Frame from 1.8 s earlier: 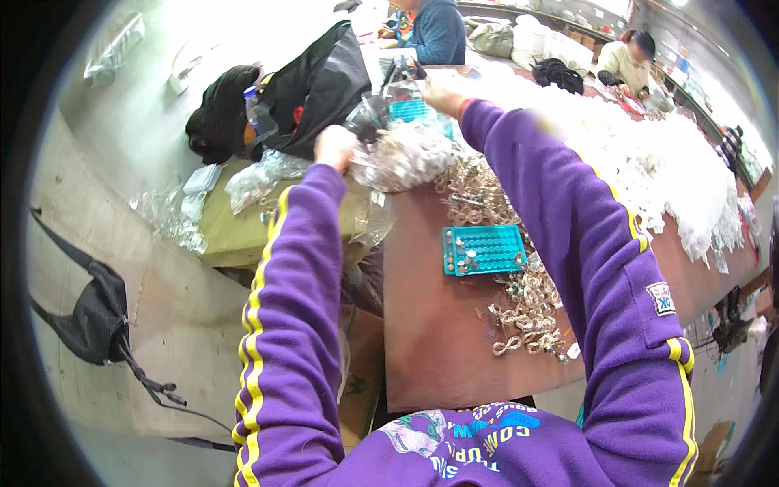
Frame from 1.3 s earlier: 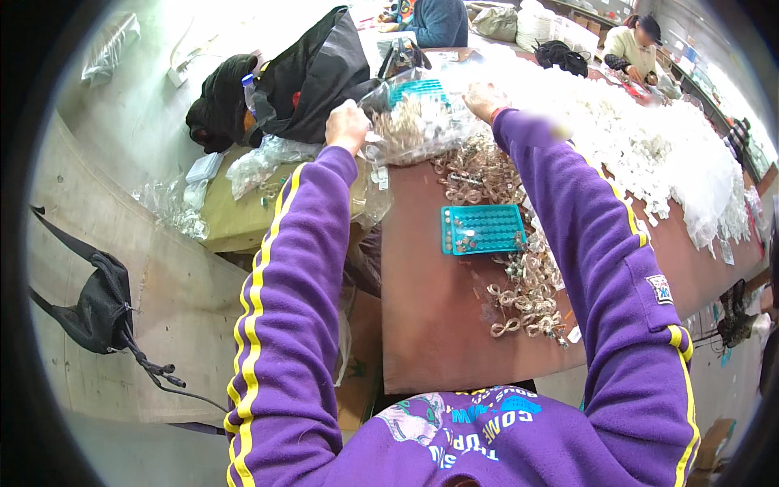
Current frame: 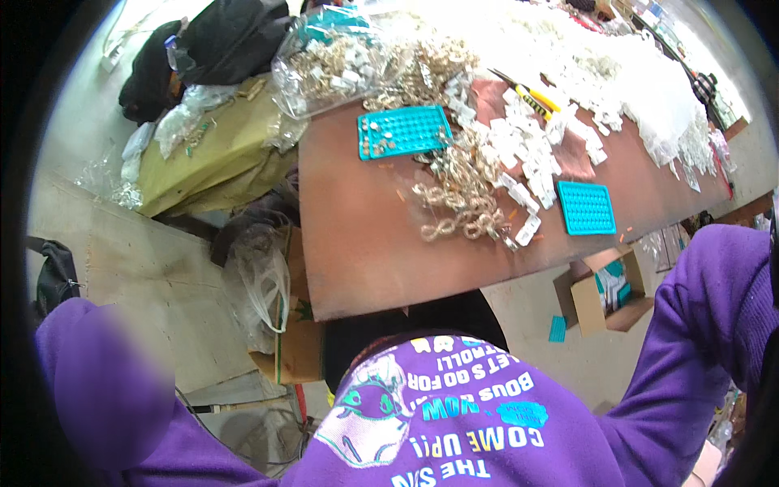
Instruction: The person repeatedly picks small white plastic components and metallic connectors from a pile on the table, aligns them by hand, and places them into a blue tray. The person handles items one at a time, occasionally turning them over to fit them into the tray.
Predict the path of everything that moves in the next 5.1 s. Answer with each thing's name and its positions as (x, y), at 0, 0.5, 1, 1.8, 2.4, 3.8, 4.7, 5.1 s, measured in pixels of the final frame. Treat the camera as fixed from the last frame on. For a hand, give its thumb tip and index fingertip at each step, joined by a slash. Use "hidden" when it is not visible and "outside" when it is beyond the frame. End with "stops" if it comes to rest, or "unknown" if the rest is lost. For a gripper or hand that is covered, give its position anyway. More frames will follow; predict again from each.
small white hinged battery case: hidden hidden hidden (511, 178) (421, 212) (393, 234) (371, 225) (379, 205)
coiled wire light string with connector: hidden hidden hidden hidden (486, 224) (430, 235) (426, 230) (419, 238)
left hand: (239, 76)/(252, 25) (262, 61)/(264, 31) (226, 46)/(230, 27) (466, 220)/(465, 193) (426, 215)/(427, 205) (420, 224)/(419, 220) (394, 221)/(398, 204) (388, 217)/(387, 196)
right hand: (713, 413)/(749, 307) (621, 388)/(622, 342) (685, 330)/(717, 297) (536, 176)/(532, 165) (512, 255)/(513, 240) (420, 212)/(417, 199) (435, 196)/(428, 193) (414, 206)/(409, 209)

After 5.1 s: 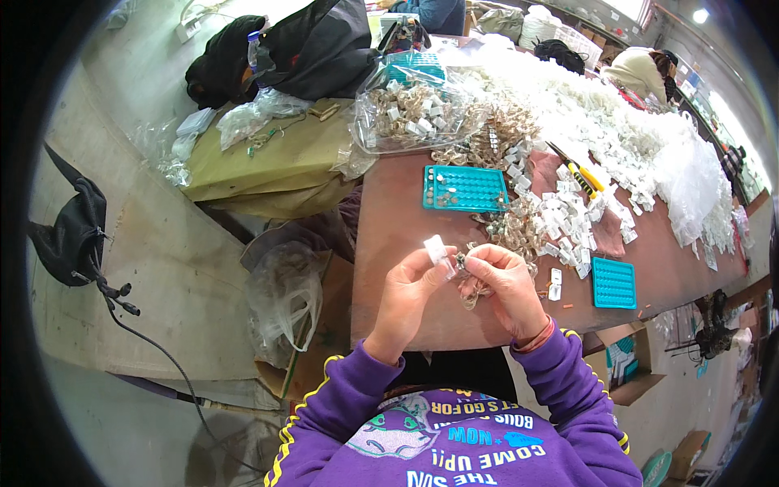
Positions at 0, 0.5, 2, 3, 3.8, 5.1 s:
small white hinged battery case: (438, 253) (446, 254) (445, 257) (426, 207) (435, 202) (434, 207)
coiled wire light string with connector: (470, 290) (467, 297) (458, 302) (445, 242) stops
left hand: (445, 266)/(445, 246) (450, 270)/(439, 263) (440, 267)/(438, 264) (419, 209)/(422, 208) (429, 210)/(431, 206) (425, 209)/(429, 208)
right hand: (471, 260)/(466, 262) (464, 267)/(460, 272) (456, 291)/(456, 287) (442, 181)/(443, 174) (454, 202)/(453, 197) (466, 173)/(462, 164)

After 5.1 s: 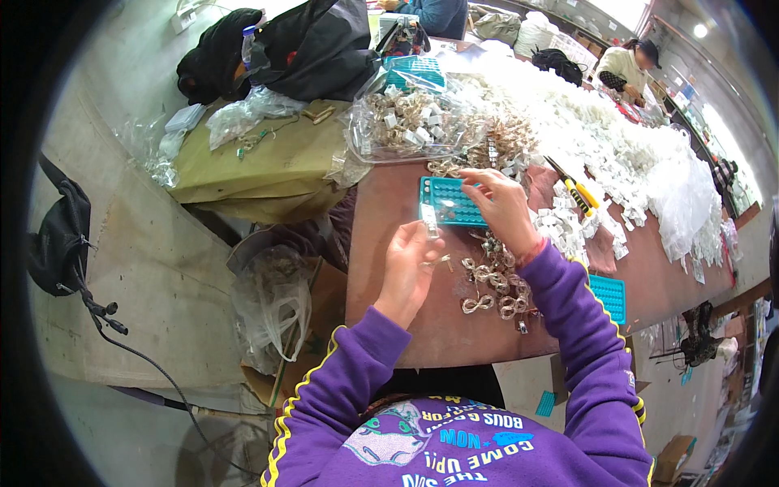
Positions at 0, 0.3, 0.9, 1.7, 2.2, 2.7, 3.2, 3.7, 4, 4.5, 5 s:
small white hinged battery case: (430, 222) (427, 222) (442, 223) (429, 220) (454, 249) (454, 271) (464, 285) (473, 289) (438, 273) stops
coiled wire light string with connector: (441, 261) (438, 262) (445, 266) (431, 265) (447, 288) (460, 311) (461, 315) (469, 319) (445, 300) stops
left hand: (421, 223)/(425, 222) (418, 223)/(422, 222) (432, 229)/(435, 227) (416, 227)/(420, 222) (440, 241)/(452, 236) (439, 263)/(451, 257) (448, 282)/(464, 273) (460, 288)/(472, 279) (423, 274)/(431, 262) (418, 270)/(422, 256) (427, 272)/(431, 257)
right hand: (465, 188)/(461, 178) (449, 207)/(450, 204) (450, 230)/(451, 225) (441, 236)/(438, 224) (463, 241)/(474, 236) (461, 281)/(454, 259) (472, 300)/(464, 276) (480, 298)/(475, 280) (485, 270)/(487, 248) (453, 248)/(458, 245) (463, 238)/(462, 233)

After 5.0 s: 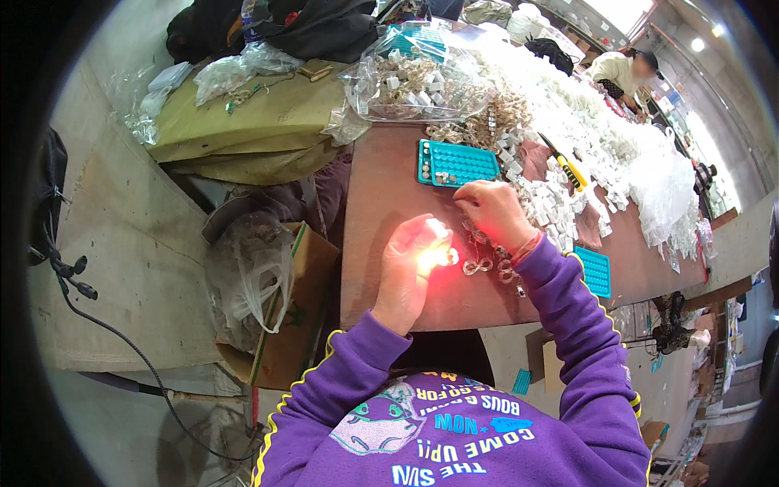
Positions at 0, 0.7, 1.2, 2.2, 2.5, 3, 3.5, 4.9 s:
small white hinged battery case: (437, 230) (441, 233) (450, 239) (446, 241) (444, 241) hidden hidden hidden
left hand: (430, 231)/(432, 217) (427, 230)/(437, 219) (438, 233)/(448, 225) (435, 235)/(447, 231) (434, 233)/(445, 227) (467, 122)/(478, 82) (452, 223)/(452, 217) (432, 217)/(432, 204)
right hand: (461, 202)/(460, 197) (463, 221)/(460, 219) (465, 240)/(455, 224) (461, 241)/(464, 235) (454, 251)/(454, 234) (536, 245)/(538, 243) (539, 256)/(539, 253) (457, 218)/(456, 196)

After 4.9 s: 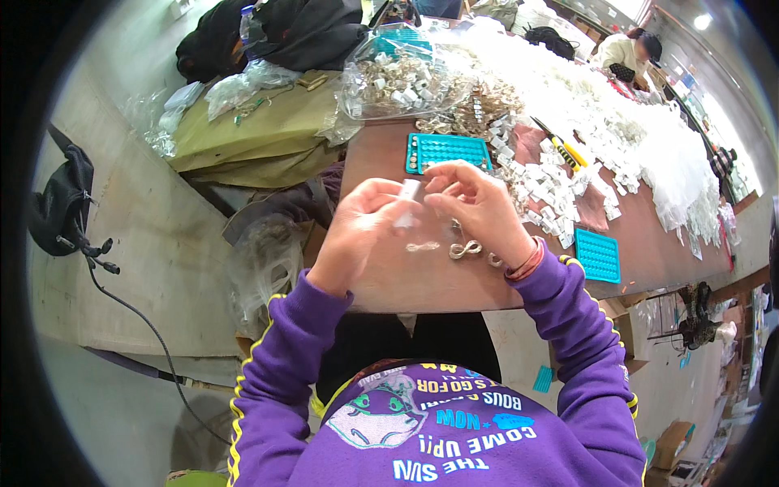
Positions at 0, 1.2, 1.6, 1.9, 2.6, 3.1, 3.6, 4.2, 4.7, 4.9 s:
small white hinged battery case: (409, 195) (417, 230) (448, 239) (465, 240) (444, 234) (446, 240) (435, 232) (441, 190) (445, 200) (461, 220)
coiled wire light string with connector: (422, 246) (479, 264) (480, 283) (477, 283) (474, 248) (473, 248) (471, 248) (463, 241) (453, 259) (461, 285)
left hand: (405, 200)/(409, 189) (439, 229)/(450, 221) (468, 241)/(476, 235) (468, 237)/(476, 234) (465, 233)/(465, 226) (460, 239)/(469, 232) (435, 229)/(445, 208) (439, 208)/(432, 191) (446, 228)/(435, 212) (451, 244)/(444, 228)
right hand: (431, 200)/(431, 180) (501, 258)/(489, 240) (478, 261)/(473, 254) (479, 261)/(477, 260) (483, 259)/(489, 241) (482, 254)/(483, 242) (485, 231)/(480, 228) (470, 198)/(461, 202) (452, 231)/(453, 225) (460, 238)/(462, 236)

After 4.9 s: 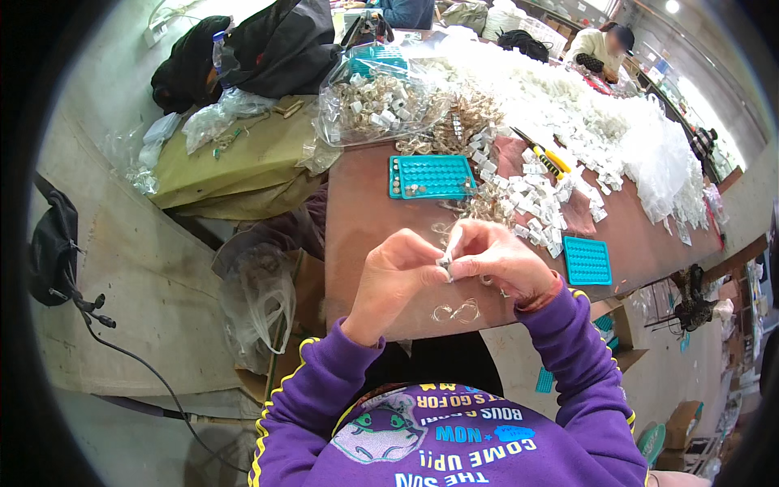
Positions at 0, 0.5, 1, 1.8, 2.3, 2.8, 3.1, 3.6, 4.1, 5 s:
small white hinged battery case: (450, 247) (431, 232) (421, 240) (431, 233) (423, 226) (382, 189) (393, 191) (397, 191) (408, 190) (413, 192)
coiled wire light string with connector: (455, 312) (453, 278) (449, 272) (449, 273) (436, 273) (397, 232) (411, 235) (400, 241) (417, 239) (414, 240)
left hand: (442, 272)/(434, 256) (426, 247)/(418, 241) (427, 245)/(422, 234) (431, 254)/(423, 246) (414, 240)/(420, 237) (377, 197)/(376, 195) (383, 198)/(387, 199) (388, 200)/(391, 197) (402, 206)/(401, 201) (403, 204)/(406, 198)
right hand: (451, 267)/(452, 263) (444, 258)/(452, 257) (447, 265)/(448, 257) (452, 265)/(452, 261) (437, 263)/(436, 256) (430, 187)/(430, 182) (428, 192)/(430, 186) (421, 185)/(421, 187) (415, 197)/(412, 189) (425, 202)/(416, 189)

